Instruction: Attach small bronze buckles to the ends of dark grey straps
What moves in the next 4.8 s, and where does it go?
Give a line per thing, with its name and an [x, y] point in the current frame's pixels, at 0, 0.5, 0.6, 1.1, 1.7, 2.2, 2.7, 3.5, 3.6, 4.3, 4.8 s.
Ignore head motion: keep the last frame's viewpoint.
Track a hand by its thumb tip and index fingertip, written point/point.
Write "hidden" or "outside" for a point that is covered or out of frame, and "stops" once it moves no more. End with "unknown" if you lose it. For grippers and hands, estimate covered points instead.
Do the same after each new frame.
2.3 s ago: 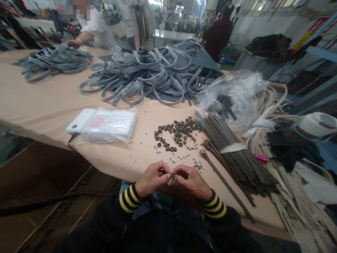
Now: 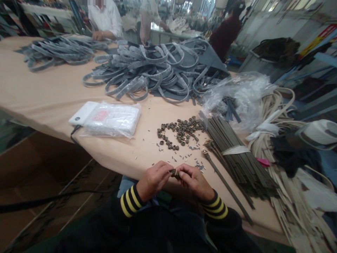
dark grey strap: [173, 172] [170, 171] [171, 171] [169, 167] [169, 167] [169, 168] [184, 189] [187, 195] [189, 197] [188, 205] [188, 204]
small bronze buckle: [175, 172] [174, 170] [174, 172] [171, 172] [174, 173] [175, 173] [176, 172] [174, 173] [176, 175] [171, 184] [172, 181]
left hand: [170, 174]/[176, 172] [170, 172]/[175, 172] [170, 171]/[174, 172] [173, 166]/[171, 165] [172, 166]/[170, 164] [172, 167]/[172, 167] [171, 169]/[171, 168] [170, 171]/[177, 167] [172, 177]/[179, 173] [170, 184]/[168, 185] [173, 182]/[168, 179]
right hand: [178, 173]/[176, 177] [174, 172]/[173, 170] [174, 174]/[175, 172] [174, 175]/[173, 171] [175, 174]/[175, 173] [174, 173]/[174, 171] [176, 172]/[176, 171] [173, 171]/[174, 172] [174, 174]/[174, 174] [171, 184]/[173, 185] [170, 182]/[172, 183]

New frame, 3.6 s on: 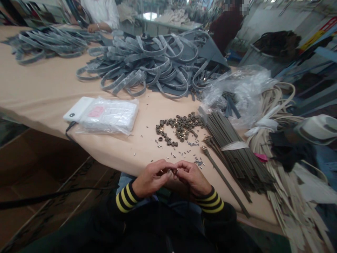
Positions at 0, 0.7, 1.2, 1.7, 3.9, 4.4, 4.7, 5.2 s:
dark grey strap: [188, 193] [187, 200] [187, 199] [186, 199] [204, 167] [184, 156] [182, 155] [179, 155]
small bronze buckle: [174, 171] [170, 180] [170, 178] [170, 179] hidden hidden hidden hidden
small dark keeper loop: hidden hidden hidden hidden hidden [175, 143] [175, 143] [183, 150]
left hand: [171, 173]/[178, 169] [168, 181]/[166, 181] [171, 178]/[166, 175] [172, 181]/[168, 180] [173, 161]/[171, 164] [172, 157]/[167, 161] stops
right hand: [173, 170]/[173, 171] [169, 180]/[171, 181] [169, 178]/[171, 179] [169, 179]/[171, 176] [183, 167]/[179, 170] [181, 147]/[178, 143] [176, 144]/[174, 144] [182, 153]/[182, 150]

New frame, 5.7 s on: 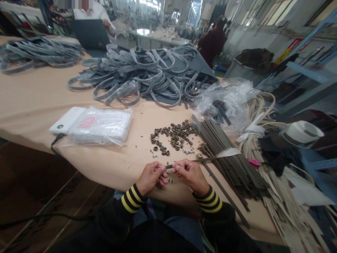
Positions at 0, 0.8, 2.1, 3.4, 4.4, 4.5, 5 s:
dark grey strap: [196, 162] [181, 167] [198, 166] [194, 164] [193, 166] [193, 166] [189, 163]
small dark keeper loop: [174, 166] [172, 158] stops
small dark keeper loop: hidden hidden [172, 169] [169, 167] [166, 174] [166, 174] [164, 171]
left hand: [168, 166]/[164, 171] [169, 167]/[165, 172] [169, 170]/[165, 174] [167, 169]/[165, 173] [165, 173]/[166, 170] [165, 173]/[166, 170] [162, 171]/[164, 169]
right hand: [175, 167]/[182, 172] [177, 154]/[174, 154] [174, 168]/[170, 168] [171, 168]/[168, 166] [166, 173]/[169, 172] [166, 173]/[169, 172] [165, 170]/[167, 171]

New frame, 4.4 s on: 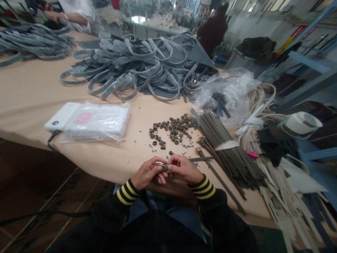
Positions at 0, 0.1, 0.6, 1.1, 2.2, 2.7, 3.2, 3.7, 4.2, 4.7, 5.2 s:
dark grey strap: [192, 160] [192, 159] [189, 156] [194, 153] [173, 169] [173, 171] [175, 172] [184, 171] [224, 167] stops
small bronze buckle: [160, 164] [159, 164] [159, 164] [158, 161] [159, 166] [161, 168] [164, 170] [169, 169] [202, 139] stops
small dark keeper loop: [166, 167] [165, 167] [163, 165] [168, 160] [169, 167] [171, 170] [173, 172] [176, 171] hidden hidden hidden
dark grey strap: hidden hidden hidden hidden hidden hidden hidden hidden hidden [217, 135] [197, 168]
left hand: [165, 167]/[165, 163] [165, 167]/[165, 164] [162, 165]/[164, 163] [167, 163]/[163, 162] [168, 166]/[167, 168] [169, 169]/[167, 171] [170, 172]/[169, 174] [178, 173]/[178, 167] [180, 165]/[179, 161] [179, 166]/[179, 164] [157, 150]/[162, 154]
right hand: [166, 167]/[169, 166] [165, 167]/[169, 166] [164, 164]/[166, 165] [176, 158]/[175, 152] [177, 173]/[177, 171] [173, 175]/[175, 173] [174, 174]/[177, 180] [179, 175]/[180, 178] [216, 136]/[216, 133] [215, 131]/[213, 132] [188, 161]/[186, 162]

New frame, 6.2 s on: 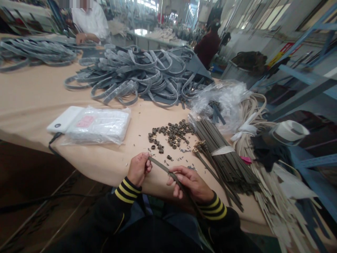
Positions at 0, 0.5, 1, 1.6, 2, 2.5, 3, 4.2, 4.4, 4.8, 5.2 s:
small dark keeper loop: [169, 157] [169, 157] [169, 157] [169, 157] [169, 157] [169, 157] [169, 157] [170, 153] [171, 157] [173, 166] [170, 168]
dark grey strap: [184, 190] [186, 195] [180, 196] [180, 194] [179, 193] [185, 194] [186, 195] [190, 191] [191, 191] [190, 193] [188, 191]
left hand: [152, 153]/[152, 159] [158, 156]/[159, 164] [166, 165]/[162, 173] [163, 168]/[165, 169] [165, 173]/[168, 174] [156, 165]/[162, 156] [164, 163]/[162, 170] [169, 157]/[171, 158] [169, 155]/[171, 157] [173, 166]/[174, 167] [170, 168]/[170, 169]
right hand: [176, 177]/[169, 171] [176, 179]/[181, 192] [166, 176]/[167, 177] [166, 174]/[165, 174] [165, 172]/[165, 172] [172, 168]/[172, 167] [169, 173]/[166, 177] [178, 165]/[179, 168] [179, 164]/[179, 168] [176, 165]/[176, 166] [171, 169]/[171, 170]

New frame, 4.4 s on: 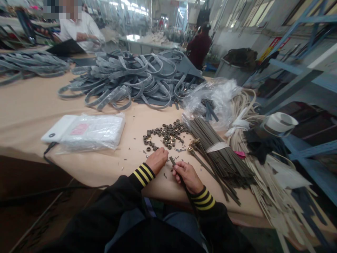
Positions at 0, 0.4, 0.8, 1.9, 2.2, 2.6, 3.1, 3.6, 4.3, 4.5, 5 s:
small dark keeper loop: [166, 158] [167, 167] [164, 169] [164, 172] [164, 170] [162, 166] [173, 159] [174, 158] [178, 165] [182, 163] [178, 167]
dark grey strap: [186, 190] [185, 192] [183, 190] [180, 185] [177, 182] [175, 179] [181, 174] [182, 174] [184, 191] [188, 191] [187, 188]
small bronze buckle: hidden hidden hidden hidden hidden hidden hidden [149, 132] [168, 174] [170, 170] [169, 175]
left hand: [164, 156]/[166, 158] [168, 167]/[169, 168] [164, 169]/[165, 170] [164, 169]/[167, 170] [166, 169]/[165, 171] [161, 164]/[159, 170] [149, 138]/[150, 141] [150, 137]/[150, 138] [163, 176]/[172, 172] [163, 171]/[166, 168] [169, 172]/[169, 177]
right hand: [174, 165]/[174, 168] [170, 165]/[171, 167] [166, 170]/[166, 170] [168, 173]/[169, 181] [166, 172]/[168, 180] [166, 171]/[168, 178] [173, 160]/[174, 165] [174, 161]/[174, 164] [169, 167]/[171, 168] [171, 166]/[173, 166] [170, 171]/[169, 172]

